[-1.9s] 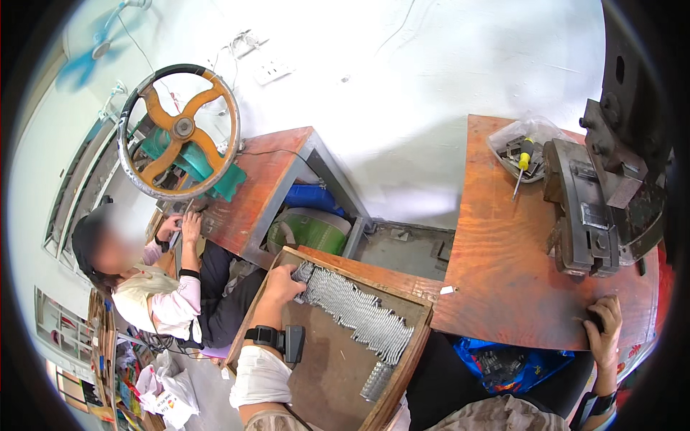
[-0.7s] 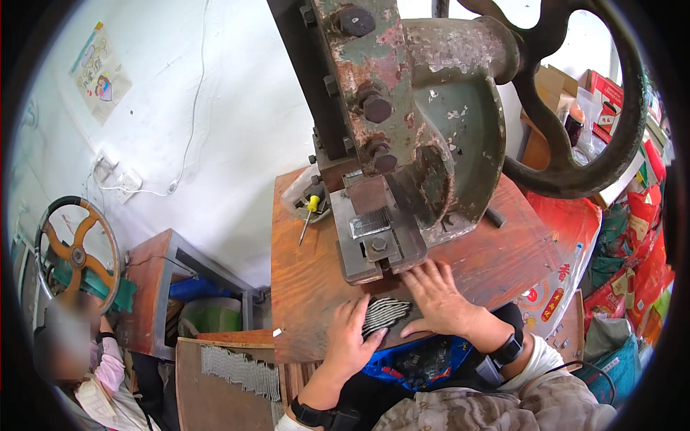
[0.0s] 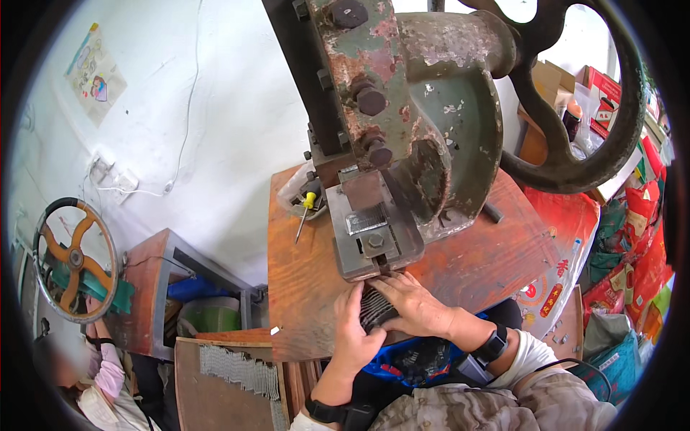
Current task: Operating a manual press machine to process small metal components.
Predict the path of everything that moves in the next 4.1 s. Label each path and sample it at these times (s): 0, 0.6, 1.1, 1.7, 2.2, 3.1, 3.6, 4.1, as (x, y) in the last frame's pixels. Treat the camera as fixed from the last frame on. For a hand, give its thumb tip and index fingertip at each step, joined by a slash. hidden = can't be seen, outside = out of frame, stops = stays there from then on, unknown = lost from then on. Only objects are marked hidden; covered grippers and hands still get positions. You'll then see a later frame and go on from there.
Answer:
bundle of curved metal strips: (376, 308) (373, 308) (381, 306) (380, 305) (374, 309) (374, 308) (340, 318) (355, 219)
left hand: (376, 321)/(362, 281) (374, 327)/(352, 283) (383, 322)/(358, 284) (385, 321)/(369, 290) (374, 327)/(363, 297) (373, 327)/(364, 300) (346, 330)/(334, 308) (364, 214)/(344, 209)
right hand: (383, 320)/(370, 281) (388, 319)/(373, 282) (399, 321)/(390, 286) (390, 328)/(386, 273) (392, 316)/(372, 286) (400, 318)/(396, 304) (406, 312)/(404, 301) (402, 317)/(400, 308)

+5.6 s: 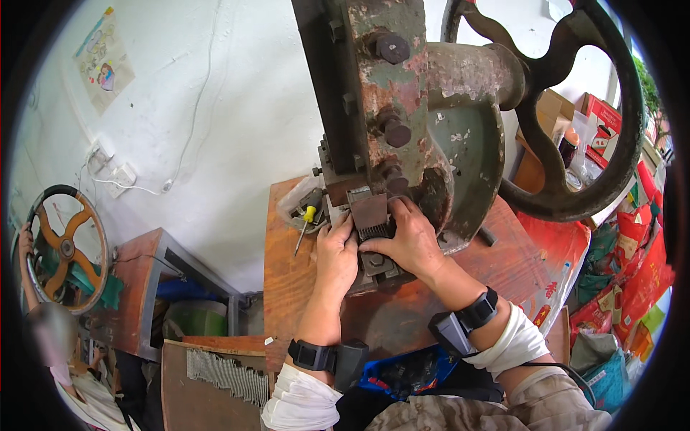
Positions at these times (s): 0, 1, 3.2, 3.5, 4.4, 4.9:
bundle of curved metal strips: (373, 231) (372, 236) (365, 235) (298, 293) (380, 321) (366, 327)
left hand: (355, 234)/(355, 213) (354, 239)/(352, 215) (368, 229)/(344, 212) (313, 302)/(298, 292) (390, 335)/(363, 305) (370, 321)/(362, 313)
right hand: (372, 244)/(389, 211) (499, 206)/(507, 180) outside unknown

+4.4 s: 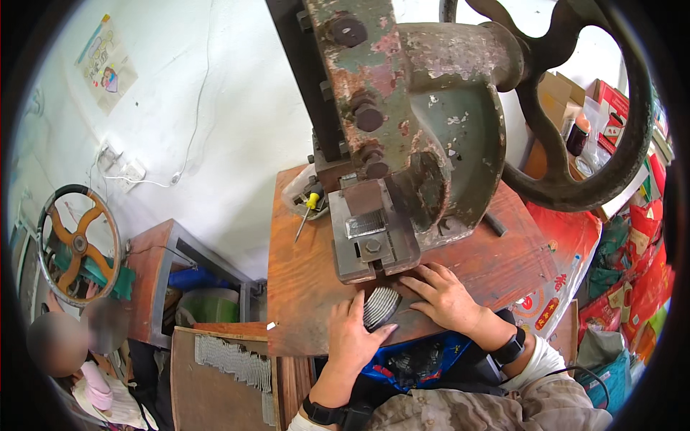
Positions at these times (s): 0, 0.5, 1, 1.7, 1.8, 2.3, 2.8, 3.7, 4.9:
bundle of curved metal strips: (381, 308) (365, 314) (362, 364) hidden hidden hidden hidden hidden hidden
bundle of curved metal strips: hidden hidden hidden hidden hidden (209, 346) (209, 346) (206, 350) (372, 312)
left hand: (391, 323)/(364, 292) (369, 308)/(362, 300) (328, 345)/(368, 350) (195, 345)/(192, 348) (201, 345)/(198, 348) (212, 352)/(203, 347) (213, 356)/(200, 347) (209, 356)/(199, 346) (371, 330)/(361, 295)
right hand: (415, 307)/(405, 284) (421, 301)/(420, 284) (420, 302)/(418, 286) (433, 296)/(431, 285) (435, 295)/(432, 285) (438, 294)/(436, 284) (437, 293)/(435, 285) (437, 292)/(435, 284) (400, 333)/(407, 278)

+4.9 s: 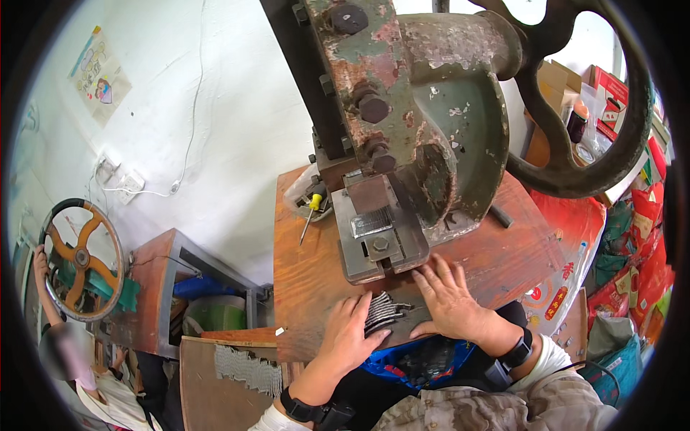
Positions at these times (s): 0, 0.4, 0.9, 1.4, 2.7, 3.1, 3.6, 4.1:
bundle of curved metal strips: (382, 311) (374, 315) (377, 309) (375, 309) (365, 219) (367, 222) (372, 216) (375, 218)
left hand: (382, 330)/(370, 295) (376, 328)/(364, 297) (383, 326)/(364, 296) (382, 327)/(362, 298) (365, 212)/(352, 203) (347, 221)/(345, 209) (353, 219)/(350, 201) (356, 220)/(353, 199)
right hand: (411, 332)/(415, 276) (386, 339)/(379, 278) (393, 339)/(397, 280) (389, 321)/(375, 281) (410, 322)/(400, 301) (401, 246)/(409, 230) (370, 231)/(386, 188) (386, 231)/(389, 194)

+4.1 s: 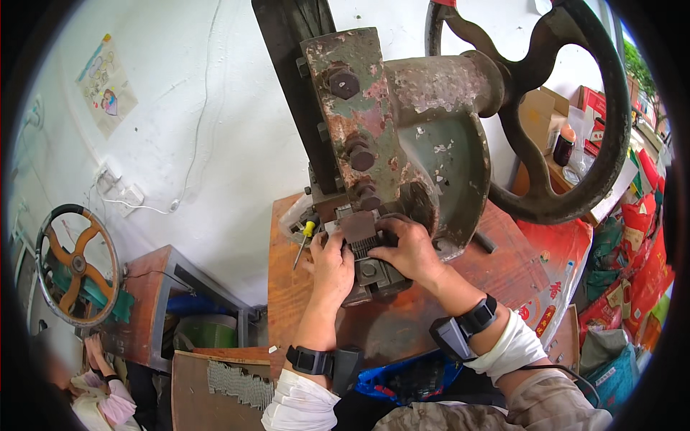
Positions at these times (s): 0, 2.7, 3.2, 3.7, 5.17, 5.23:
bundle of curved metal strips: (364, 246) (302, 296) (373, 335) (386, 326) hidden hidden
left hand: (347, 247)/(345, 227) (319, 304)/(303, 296) (379, 347)/(351, 314) (396, 337)/(367, 314) (207, 369)/(209, 373) (208, 368)/(210, 370)
right hand: (374, 258)/(378, 223) (590, 204)/(596, 178) (393, 371)/(374, 337) (406, 338)/(405, 303) (418, 328)/(415, 313) (418, 328)/(416, 313)

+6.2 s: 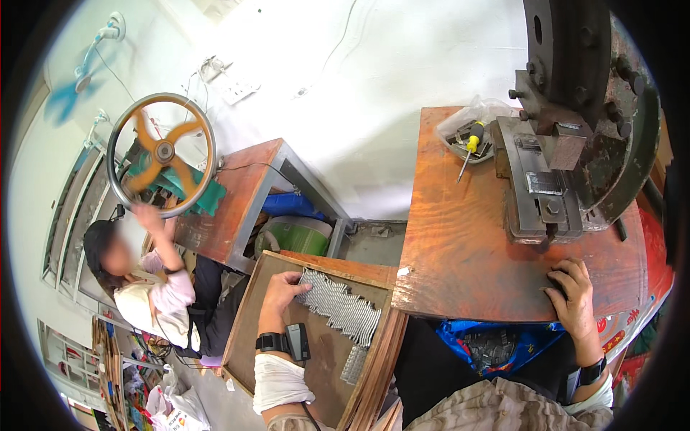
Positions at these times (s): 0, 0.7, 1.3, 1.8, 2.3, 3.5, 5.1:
bundle of curved metal strips: (307, 282) (303, 280) (488, 286) (501, 285) (486, 220) (530, 182) (532, 185)
left hand: (309, 286)/(305, 276) (306, 288)/(299, 274) (483, 304)/(482, 268) (493, 304)/(497, 265) (491, 235)/(474, 208) (515, 160)/(514, 153) (550, 215)/(521, 154)
right hand: (549, 293)/(555, 276) (548, 293)/(554, 275) (539, 302)/(545, 282) (502, 319)/(519, 255) (524, 297)/(531, 268) (549, 201)/(557, 188) (565, 245)/(577, 222)

